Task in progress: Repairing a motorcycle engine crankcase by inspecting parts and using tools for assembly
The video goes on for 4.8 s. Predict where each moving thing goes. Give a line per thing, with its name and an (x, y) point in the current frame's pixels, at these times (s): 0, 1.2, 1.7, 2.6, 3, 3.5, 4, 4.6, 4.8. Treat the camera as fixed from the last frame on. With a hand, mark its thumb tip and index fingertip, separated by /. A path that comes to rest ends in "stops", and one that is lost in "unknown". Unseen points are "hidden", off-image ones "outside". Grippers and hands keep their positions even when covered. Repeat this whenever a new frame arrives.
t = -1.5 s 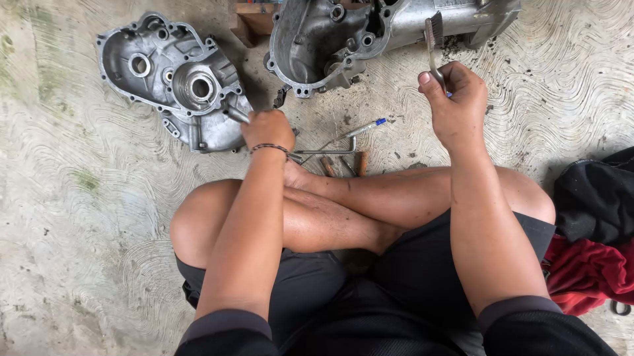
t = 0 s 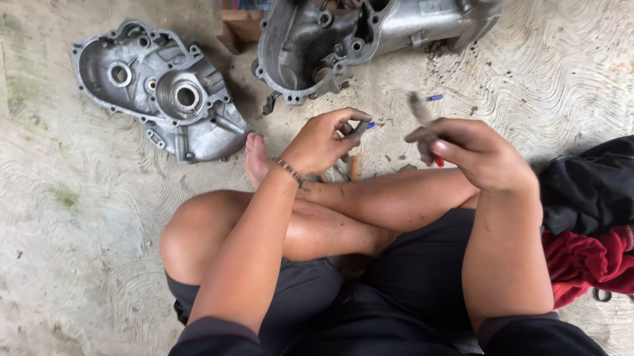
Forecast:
red-handled dirty toothbrush: (427, 129) (399, 127) (382, 144) (394, 140) (404, 130) (410, 121) (410, 121) (404, 155) (407, 148)
left hand: (357, 138)/(372, 123) (370, 164)/(366, 117) (356, 150)/(351, 110) (356, 162)/(355, 110) (356, 157)/(355, 108) (363, 153)/(360, 109) (362, 158)/(361, 112) (373, 164)/(369, 119) (372, 171)/(366, 122)
right hand: (430, 145)/(410, 140) (406, 127)/(398, 130) (375, 149)/(382, 145) (389, 135)/(394, 134) (405, 127)/(410, 127) (411, 119)/(416, 121) (410, 119)/(416, 120) (404, 149)/(401, 146) (409, 152)/(411, 153)

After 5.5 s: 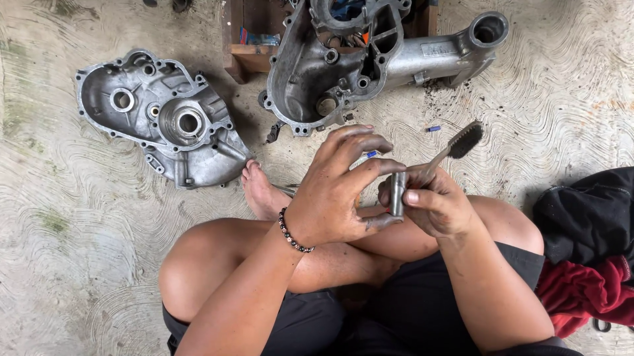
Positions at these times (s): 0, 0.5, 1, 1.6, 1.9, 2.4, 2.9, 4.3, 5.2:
red-handled dirty toothbrush: (433, 166) (416, 187) (422, 180) (415, 199) (418, 193) (463, 133) (517, 183) (419, 157) (425, 160)
hollow steel pin: (397, 194) (377, 188) (383, 189) (387, 191) (384, 187) (385, 170) (389, 187) (359, 142) (401, 187)
left hand: (401, 208)/(402, 167) (382, 219)/(384, 165) (387, 225)/(387, 166) (389, 208)/(390, 171) (389, 219)/(384, 167) (380, 168)/(373, 183) (395, 189)/(392, 191) (366, 166)/(373, 119) (404, 210)/(413, 161)
right hand: (406, 196)/(390, 197) (424, 189)/(406, 190) (428, 182)/(419, 181) (425, 204)/(415, 198) (419, 195)/(415, 184) (448, 151)/(451, 146) (493, 191)/(512, 173) (412, 177)/(414, 173) (411, 184)/(404, 174)

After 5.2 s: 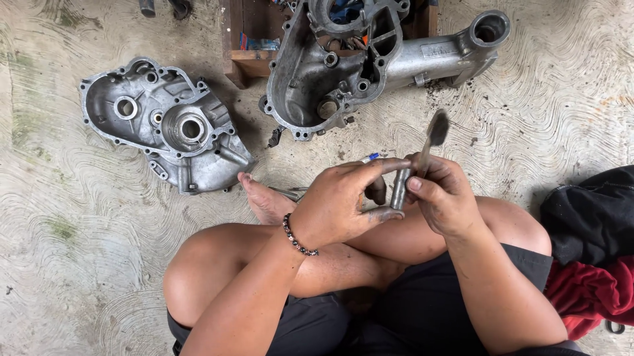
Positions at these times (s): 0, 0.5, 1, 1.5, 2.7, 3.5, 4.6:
red-handled dirty toothbrush: (424, 160) (406, 201) (422, 183) (433, 194) (409, 198) (430, 200) (449, 271)
hollow steel pin: (399, 189) (375, 187) (391, 185) (385, 186) (369, 183) (372, 190) outside
left hand: (402, 212)/(410, 163) (377, 223)/(379, 162) (397, 220)/(394, 157) (393, 212)/(391, 159) (370, 206)/(368, 164) (378, 210)/(375, 169) outside/(405, 312)
right hand: (410, 185)/(402, 175) (412, 204)/(396, 208) (421, 193)/(411, 200) (469, 202)/(405, 194) (401, 205)/(409, 192) (474, 203)/(390, 193) (474, 289)/(434, 259)

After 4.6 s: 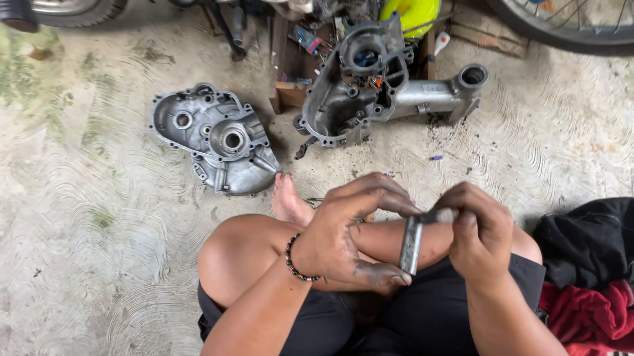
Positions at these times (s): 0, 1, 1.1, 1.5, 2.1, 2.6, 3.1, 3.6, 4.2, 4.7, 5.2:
red-handled dirty toothbrush: (448, 215) (368, 196) (368, 212) (372, 182) (368, 206) (370, 199) (371, 190) (376, 201) (387, 176) (413, 194) (400, 218)
hollow steel pin: (410, 245) (316, 196) (317, 192) (323, 189) (323, 187) (320, 190) (322, 187) (334, 189) (332, 187) (389, 223) (353, 218)
left hand: (408, 283)/(417, 215) (317, 217)/(324, 169) (314, 216)/(324, 168) (329, 212)/(327, 166) (321, 210)/(329, 169) (324, 213)/(326, 172) (323, 205)/(327, 169) (339, 216)/(334, 165) (336, 211)/(328, 159) (387, 243)/(381, 200) (360, 247)/(358, 198)
right hand: (465, 211)/(437, 217) (365, 194)/(366, 195) (370, 203)/(366, 208) (371, 181)/(364, 185) (368, 202)/(365, 205) (374, 190)/(370, 195) (369, 186)/(366, 189) (377, 194)/(380, 199) (390, 178)/(380, 183) (391, 217)/(381, 208) (405, 219)/(396, 219)

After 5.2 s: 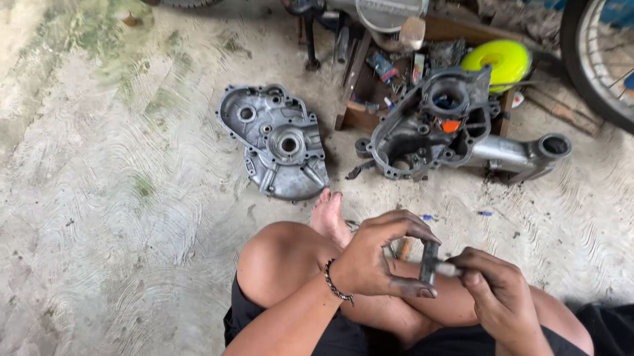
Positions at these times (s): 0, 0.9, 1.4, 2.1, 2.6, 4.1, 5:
red-handled dirty toothbrush: (458, 271) (456, 267) (454, 278) (457, 277) (458, 271) (456, 258) (434, 262)
hollow steel pin: (428, 263) (431, 259) (429, 262) (434, 262) (436, 268) (427, 253) (430, 238)
left hand: (432, 296)/(435, 243) (430, 293)/(435, 239) (428, 293)/(435, 242) (429, 290)/(439, 242) (433, 300)/(442, 249) (429, 280)/(431, 234) (435, 261)/(433, 221)
right hand: (467, 274)/(450, 270) (466, 261)/(459, 269) (466, 275)/(453, 280) (468, 278)/(451, 271) (471, 274)/(454, 268) (458, 258)/(455, 254) (444, 256)/(440, 264)

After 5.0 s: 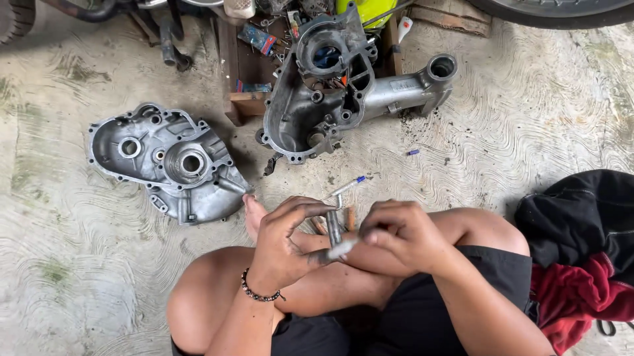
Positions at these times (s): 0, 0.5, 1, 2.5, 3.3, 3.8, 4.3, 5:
red-handled dirty toothbrush: (357, 242) (367, 240) (371, 184) (369, 146) stops
hollow steel pin: (334, 229) (336, 238) (334, 234) (254, 200) (254, 201) (255, 200) (262, 197) (284, 187)
left hand: (343, 254)/(333, 209) (345, 260)/(334, 215) (346, 264)/(332, 212) (269, 215)/(256, 182) (271, 212)/(252, 178) (271, 212)/(254, 179) (277, 210)/(260, 176) (296, 198)/(283, 168)
right hand: (361, 236)/(366, 239) (367, 236)/(374, 243) (375, 183)/(376, 188) (352, 140)/(351, 146) (347, 141)/(346, 143) stops

